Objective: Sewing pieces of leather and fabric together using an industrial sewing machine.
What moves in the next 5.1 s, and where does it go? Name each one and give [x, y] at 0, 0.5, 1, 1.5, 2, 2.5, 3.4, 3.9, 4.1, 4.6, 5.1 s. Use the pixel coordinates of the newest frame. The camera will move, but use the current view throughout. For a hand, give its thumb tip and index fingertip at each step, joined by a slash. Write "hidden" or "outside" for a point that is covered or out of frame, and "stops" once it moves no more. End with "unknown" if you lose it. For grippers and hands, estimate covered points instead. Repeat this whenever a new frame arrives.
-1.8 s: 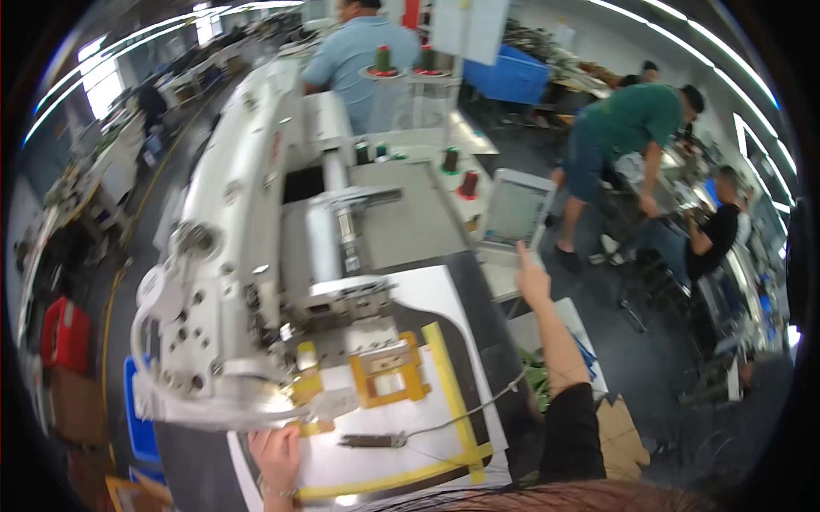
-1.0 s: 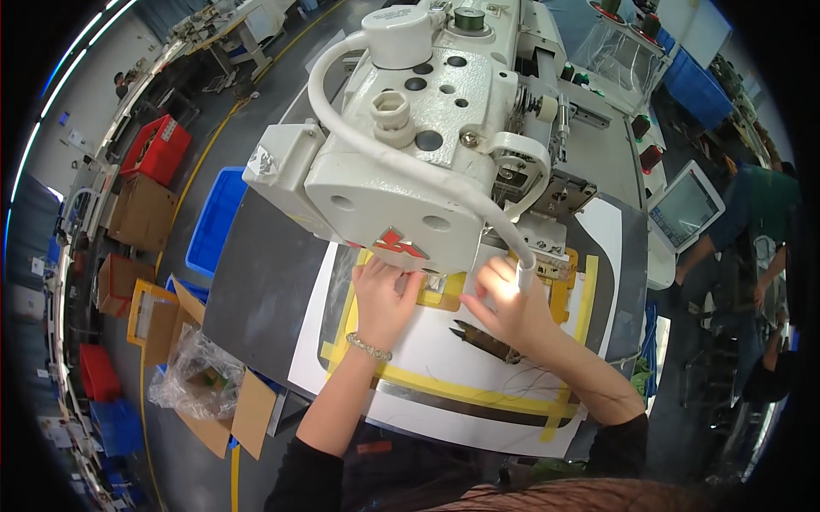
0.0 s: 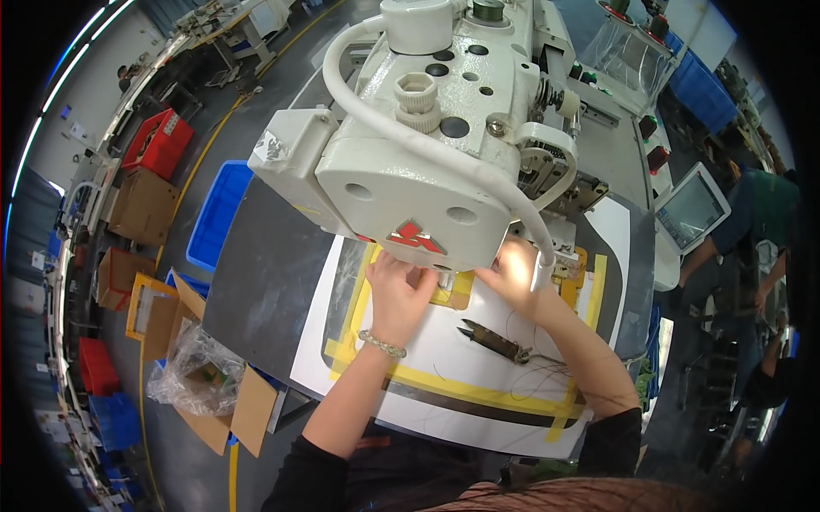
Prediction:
left hand: [434, 272]/[432, 262] [432, 275]/[425, 270] [428, 268]/[422, 260] [430, 266]/[419, 258] [436, 268]/[422, 268] [436, 272]/[427, 272] [441, 270]/[425, 259] [424, 281]/[419, 275] [426, 283]/[423, 283] [434, 294]/[444, 278] [434, 295]/[436, 292]
right hand: [471, 267]/[474, 259] [459, 248]/[460, 239] [457, 255]/[458, 251] [454, 270]/[446, 254] [453, 268]/[450, 256] [447, 254]/[455, 252] [461, 269]/[458, 256] [455, 279]/[454, 264] [446, 288]/[448, 274] [449, 299]/[449, 289] [450, 299]/[454, 293]

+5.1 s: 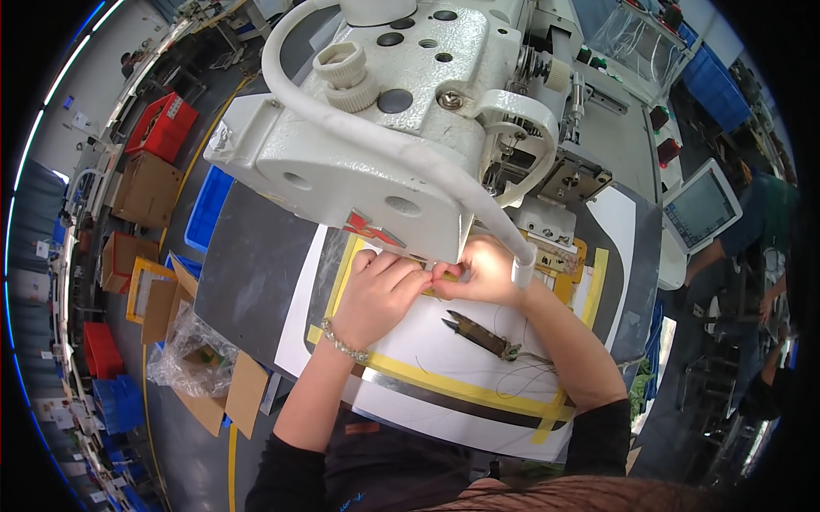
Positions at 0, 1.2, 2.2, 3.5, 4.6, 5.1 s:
thin dark sewing thread: [433, 275] [457, 247] hidden hidden hidden hidden
left hand: [422, 283]/[423, 281] [414, 265]/[412, 260] [425, 262]/[419, 255] [424, 265]/[422, 254] [421, 260]/[422, 250] [422, 257]/[422, 252]
right hand: [439, 288]/[443, 283] [448, 251]/[446, 238] [455, 240]/[451, 224] [455, 258]/[459, 237] [459, 258]/[454, 242] [458, 256]/[455, 243]

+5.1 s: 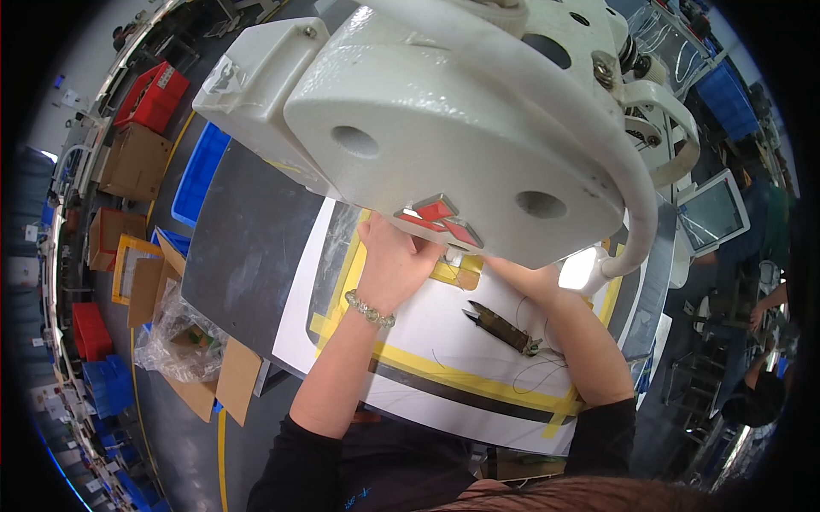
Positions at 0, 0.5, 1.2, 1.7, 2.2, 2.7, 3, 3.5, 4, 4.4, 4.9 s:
left hand: [439, 240]/[438, 234] [438, 243]/[438, 233] [438, 243]/[438, 236] [446, 253]/[443, 235] [448, 254]/[445, 240] [445, 255]/[441, 248] [444, 254]/[433, 254] [448, 252]/[441, 248] [444, 246]/[441, 230] [450, 239]/[443, 228] [442, 247]/[439, 235]
right hand: [483, 243]/[480, 227] [482, 242]/[481, 227] [484, 239]/[488, 230] [483, 246]/[485, 237] [479, 244]/[483, 233] [481, 236]/[479, 210] [484, 229]/[483, 201] [488, 235]/[495, 199] [486, 233]/[484, 218] [478, 244]/[492, 206] [475, 240]/[484, 203]

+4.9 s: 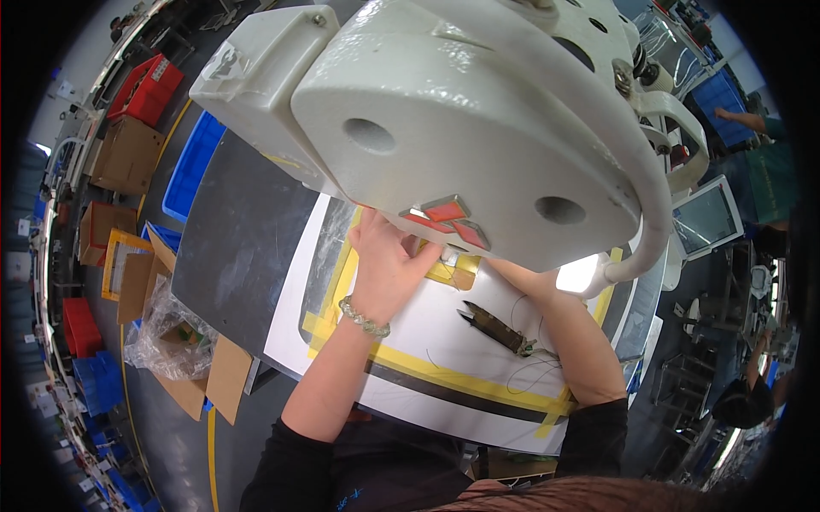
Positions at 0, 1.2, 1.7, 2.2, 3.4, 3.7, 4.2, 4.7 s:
thin dark sewing thread: hidden hidden hidden hidden hidden hidden [413, 222] [460, 247]
left hand: [438, 246]/[435, 233] [440, 244]/[439, 230] [439, 242]/[436, 229] [437, 243]/[428, 236] [430, 247]/[424, 242] [399, 233]/[399, 216] [402, 239]/[401, 226] [455, 238]/[448, 238]
right hand: [470, 239]/[480, 203] [483, 232]/[480, 228] [482, 236]/[484, 233] [474, 237]/[478, 229] [488, 249]/[479, 228] [482, 236]/[473, 219] [468, 233]/[461, 210] [457, 258]/[463, 257]

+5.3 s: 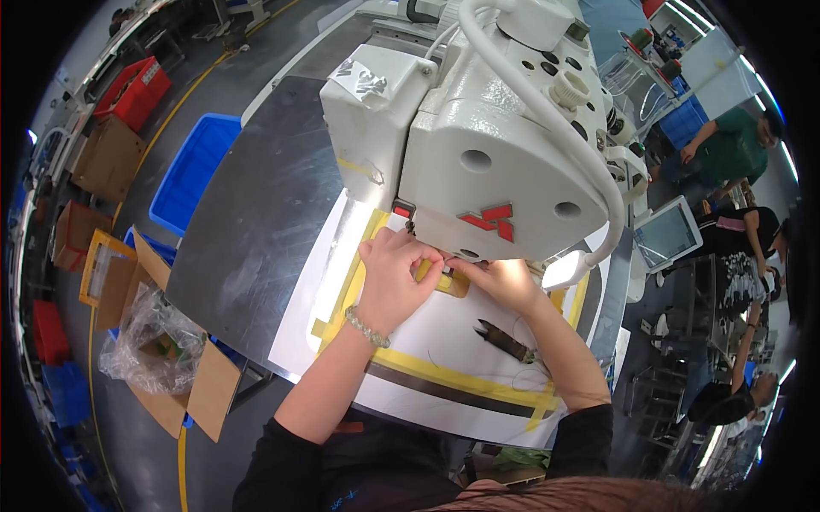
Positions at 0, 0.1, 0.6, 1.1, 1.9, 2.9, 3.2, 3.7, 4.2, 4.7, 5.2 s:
thin dark sewing thread: [447, 261] [447, 263] [450, 267] [448, 265] [447, 259] [448, 259] [446, 258] hidden hidden hidden [422, 238]
right hand: [454, 267]/[454, 250] [452, 265]/[453, 247] [451, 272]/[450, 245] [456, 271]/[452, 247] [460, 255]/[466, 237] [460, 259]/[465, 236] [458, 257]/[462, 237] [555, 287]/[563, 251] [551, 281]/[553, 261] [538, 279]/[537, 262] [471, 255]/[465, 243]

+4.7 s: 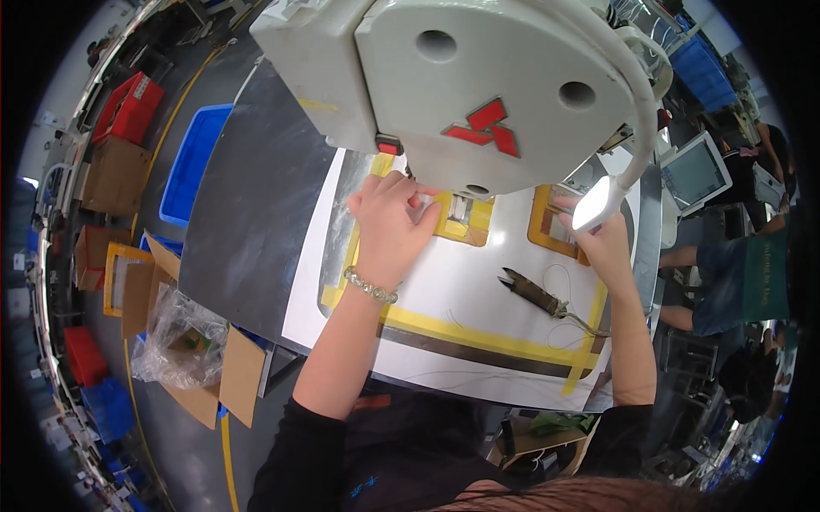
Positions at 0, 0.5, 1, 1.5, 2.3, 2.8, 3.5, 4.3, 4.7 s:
thin dark sewing thread: hidden [430, 187] [442, 189] [471, 215] [466, 211] [467, 204] [461, 202] stops
left hand: [431, 210]/[429, 200] [420, 206]/[419, 190] [421, 208]/[421, 196] [466, 211]/[457, 215] [457, 216]/[452, 218] [457, 210]/[453, 209] [445, 208]/[443, 210] stops
right hand: [563, 221]/[561, 204] [487, 201]/[478, 188] [468, 194]/[472, 166] [466, 231]/[472, 224] [472, 217]/[467, 207] [479, 204]/[479, 182] stops

